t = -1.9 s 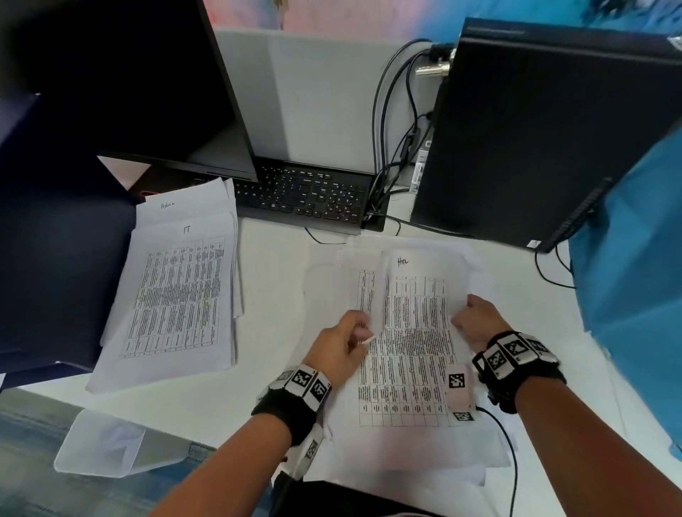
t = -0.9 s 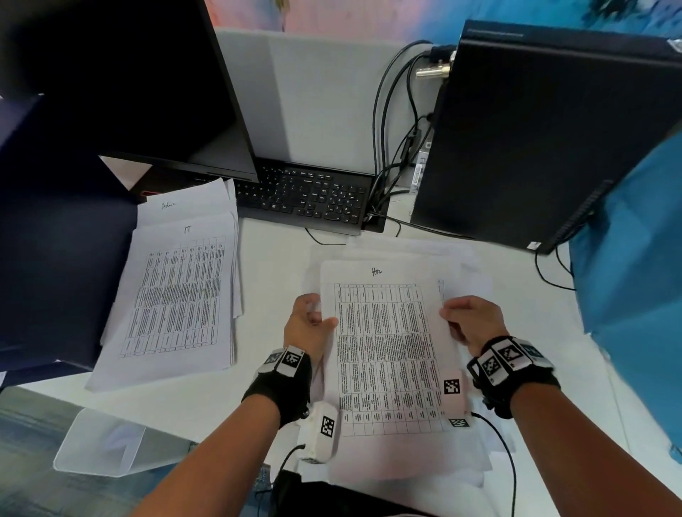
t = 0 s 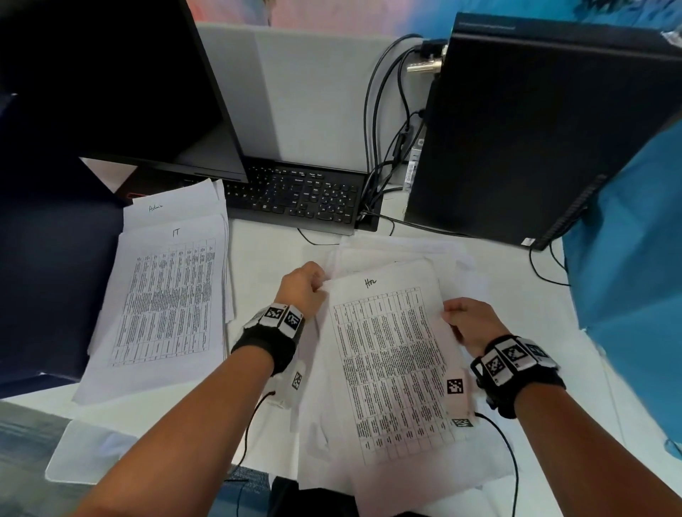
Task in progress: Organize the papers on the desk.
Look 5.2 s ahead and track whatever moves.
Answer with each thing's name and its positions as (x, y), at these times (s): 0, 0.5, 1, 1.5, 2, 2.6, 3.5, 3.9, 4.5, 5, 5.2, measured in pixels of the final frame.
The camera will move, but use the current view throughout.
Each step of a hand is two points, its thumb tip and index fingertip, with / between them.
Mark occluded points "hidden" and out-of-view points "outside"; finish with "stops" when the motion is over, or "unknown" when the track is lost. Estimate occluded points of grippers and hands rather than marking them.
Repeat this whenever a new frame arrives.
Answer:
printed sheets marked HR: (392, 375) (410, 379) (410, 385) (402, 383) (341, 349) (222, 316) (170, 324) (153, 326) stops
printed sheets marked IT: hidden (383, 274) (383, 274) (383, 274) (383, 274) (383, 274) (383, 274) (383, 274) (394, 349) (405, 368) (401, 374)
left hand: (319, 289)/(324, 279) (340, 320)/(347, 323) (331, 311)/(333, 295) (326, 309)/(328, 303) (261, 291)/(235, 277) (156, 324)/(140, 304) (163, 334)/(144, 307) (271, 305)/(265, 290) (350, 323)/(360, 314) (350, 333)/(339, 318) (340, 325)/(328, 301)
right hand: (444, 317)/(439, 309) (455, 318)/(448, 300) (447, 329)/(433, 313) (443, 322)/(435, 310) (390, 309)/(378, 304) (282, 312)/(274, 313) (239, 312)/(236, 307) (362, 296)/(353, 302) (446, 313)/(467, 290) (452, 315)/(446, 304) (445, 318)/(435, 305)

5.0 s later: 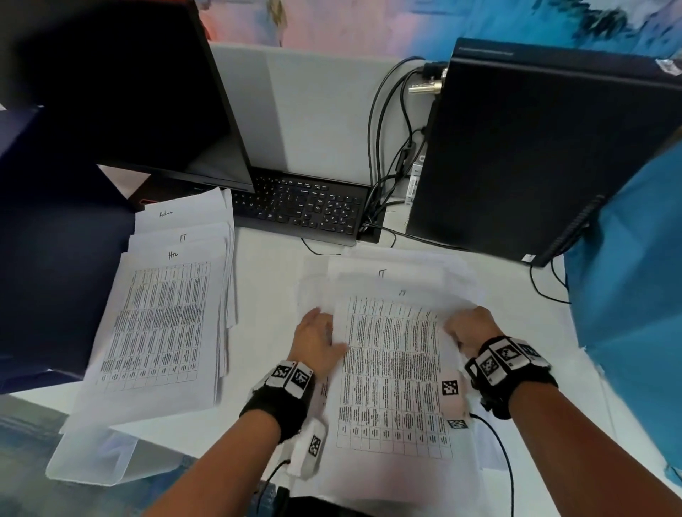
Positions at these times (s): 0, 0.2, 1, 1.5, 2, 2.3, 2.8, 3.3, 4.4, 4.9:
printed sheets marked IT: (392, 378) (388, 383) (387, 399) (343, 385) (290, 380) (297, 369) (282, 359) (275, 335) (271, 323) (292, 318)
left hand: (347, 342)/(337, 327) (338, 334)/(327, 310) (337, 336)/(339, 327) (288, 306)/(291, 316) (238, 288)/(246, 273) (242, 298)/(253, 273) (257, 315)/(260, 302) (234, 281)/(234, 274) (222, 283)/(211, 274) (219, 311)/(194, 297)
right hand: (450, 328)/(444, 318) (443, 331)/(433, 318) (422, 327)/(425, 318) (402, 306)/(403, 302) (363, 307)/(359, 304) (362, 302)/(358, 300) (356, 296)/(355, 296) (345, 295)/(346, 290) (343, 301)/(339, 301) (351, 304)/(350, 307)

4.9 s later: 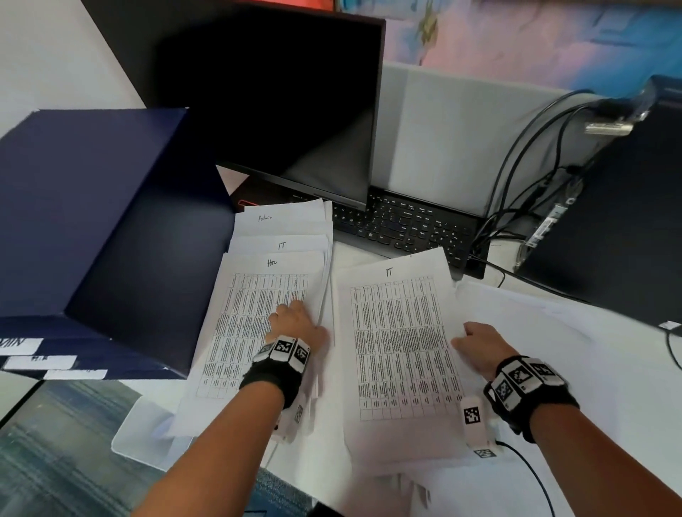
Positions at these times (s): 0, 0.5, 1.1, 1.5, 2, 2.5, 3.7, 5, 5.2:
printed sheets marked HR: (254, 336) (254, 328) (256, 333) (245, 331) (220, 318) (248, 323) (264, 341) stops
printed sheets marked IT: (403, 354) (405, 343) (397, 338) (389, 318) (299, 311) (281, 249) stops
blank white sheets: (533, 346) (533, 346) (533, 346) (533, 346) (533, 346) (533, 346) (518, 439) (414, 355) (408, 350)
left hand: (319, 329)/(294, 310) (309, 352)/(293, 339) (284, 403)/(294, 363) (265, 366)/(267, 366) (204, 348)/(213, 339) (262, 362)/(269, 356) (443, 392)/(462, 372) (352, 350)/(345, 346) (323, 342)/(312, 336)
right hand: (458, 345)/(455, 347) (456, 343)/(450, 340) (448, 340)/(441, 336) (437, 328)/(433, 321) (339, 309)/(340, 301) (324, 315)/(321, 308) (567, 399)/(575, 386) (469, 356)/(458, 346) (465, 355)/(465, 351)

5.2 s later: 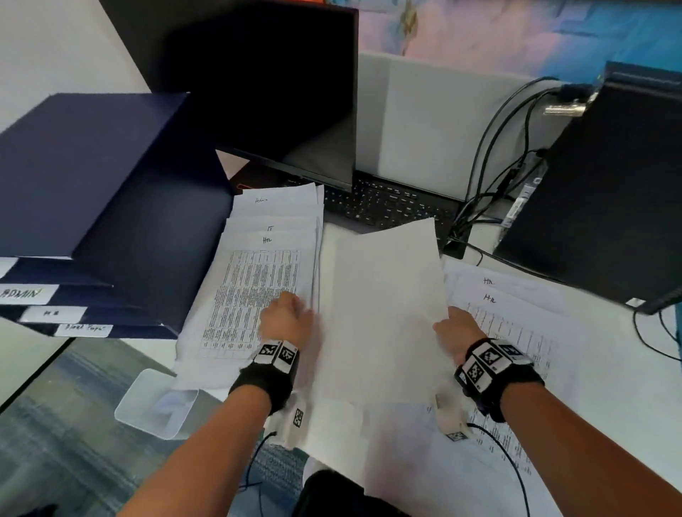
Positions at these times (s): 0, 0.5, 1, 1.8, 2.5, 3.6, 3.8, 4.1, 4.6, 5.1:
printed sheets marked HR: (250, 306) (240, 302) (222, 284) (226, 278) (252, 301) stops
printed sheets marked IT: (271, 226) (262, 226) (241, 230) (249, 219) (270, 222) stops
blank white sheets: (384, 317) (384, 308) (336, 284) (258, 264) hidden hidden hidden hidden hidden hidden
printed sheets marked HR: (511, 346) (511, 346) (511, 346) (511, 346) (511, 346) (504, 395) (500, 395) (490, 378) (454, 349) (438, 351)
sheets marked Admin: (274, 201) (274, 201) (250, 205) (255, 201) (274, 200) stops
left hand: (306, 308)/(296, 303) (280, 301)/(273, 302) (236, 296)/(231, 306) (237, 288)/(225, 297) (359, 314)/(349, 308) (434, 373)/(445, 370) (453, 371)/(465, 361) (437, 333)/(438, 342) (398, 316)/(384, 331) (362, 322)/(361, 337)
right hand: (439, 326)/(438, 320) (438, 331)/(441, 325) (398, 301)/(398, 296) (314, 277)/(310, 272) (488, 327)/(479, 336) (529, 363)/(569, 349) (531, 364)/(568, 351) (537, 351)/(571, 343) (511, 323)/(521, 323) (494, 318)/(494, 312)

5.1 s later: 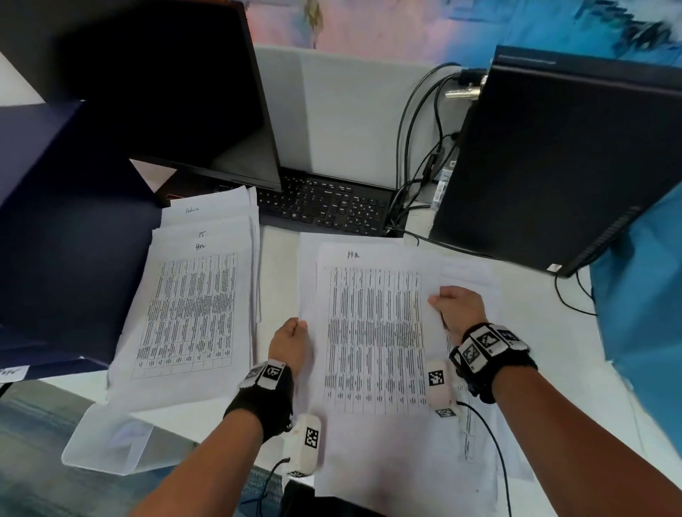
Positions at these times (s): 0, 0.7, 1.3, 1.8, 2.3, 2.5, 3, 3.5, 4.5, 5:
printed sheets marked HR: (375, 341) (299, 300) (200, 316) (191, 323) (182, 321) stops
printed sheets marked IT: hidden (420, 355) (420, 355) (420, 355) (420, 355) (420, 355) (432, 376) (429, 367) (379, 326) (304, 313)
left hand: (302, 322)/(301, 338) (256, 317)/(251, 312) (153, 338)/(159, 327) (180, 360)/(169, 330) (295, 317)/(291, 304) (354, 332)/(351, 324) (378, 352)/(392, 348) (373, 353)/(381, 318) (333, 315)/(332, 313) (240, 291)/(256, 293)
right hand: (430, 300)/(429, 295) (359, 299)/(353, 295) (270, 320)/(262, 314) (246, 324)/(245, 325) (383, 302)/(379, 309) (438, 320)/(442, 318) (483, 339)/(500, 314) (478, 319)/(472, 306) (422, 313)/(423, 307) (351, 314)/(350, 305)

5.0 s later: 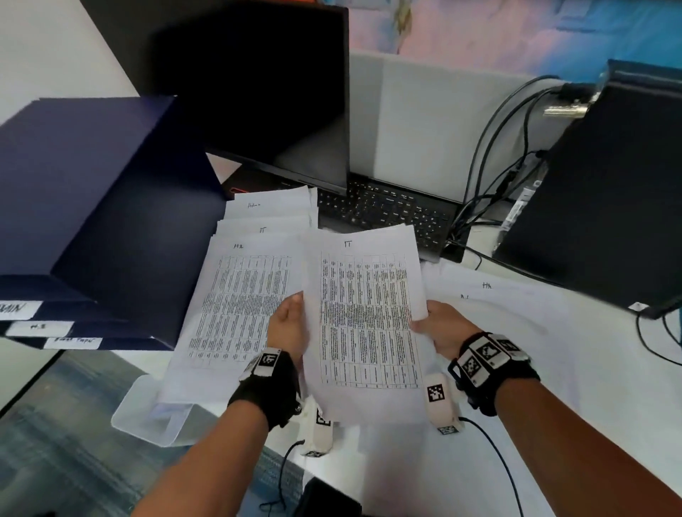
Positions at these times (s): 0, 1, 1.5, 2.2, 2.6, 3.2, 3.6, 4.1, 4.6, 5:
printed sheets marked IT: (262, 227) (262, 227) (259, 228) (226, 290) (227, 290) (263, 283) (266, 228) stops
printed sheets marked HR: (241, 314) (241, 314) (230, 311) (197, 295) (196, 291) (224, 292) (242, 314) stops
printed sheets marked IT: (364, 323) (387, 302) (387, 303) (318, 290) (274, 287) (288, 293) hidden hidden hidden hidden
blank white sheets: (501, 341) (501, 341) (501, 341) (501, 341) (501, 341) (501, 341) (501, 341) (485, 417) (525, 435) (500, 421)
left hand: (302, 293)/(317, 297) (305, 320)/(271, 296) (270, 301)/(270, 311) (192, 281)/(204, 284) (189, 285)/(202, 286) (241, 293)/(232, 304) (306, 303)/(294, 304) (420, 351)/(401, 335) (430, 372)/(433, 360) (404, 340)/(397, 332)
right hand: (407, 329)/(405, 319) (436, 318)/(442, 313) (438, 312)/(428, 316) (369, 296)/(368, 297) (320, 284)/(327, 267) (325, 295)/(320, 282) (426, 307)/(416, 311) (517, 362)/(545, 351) (525, 346)/(544, 350) (524, 330)/(520, 328)

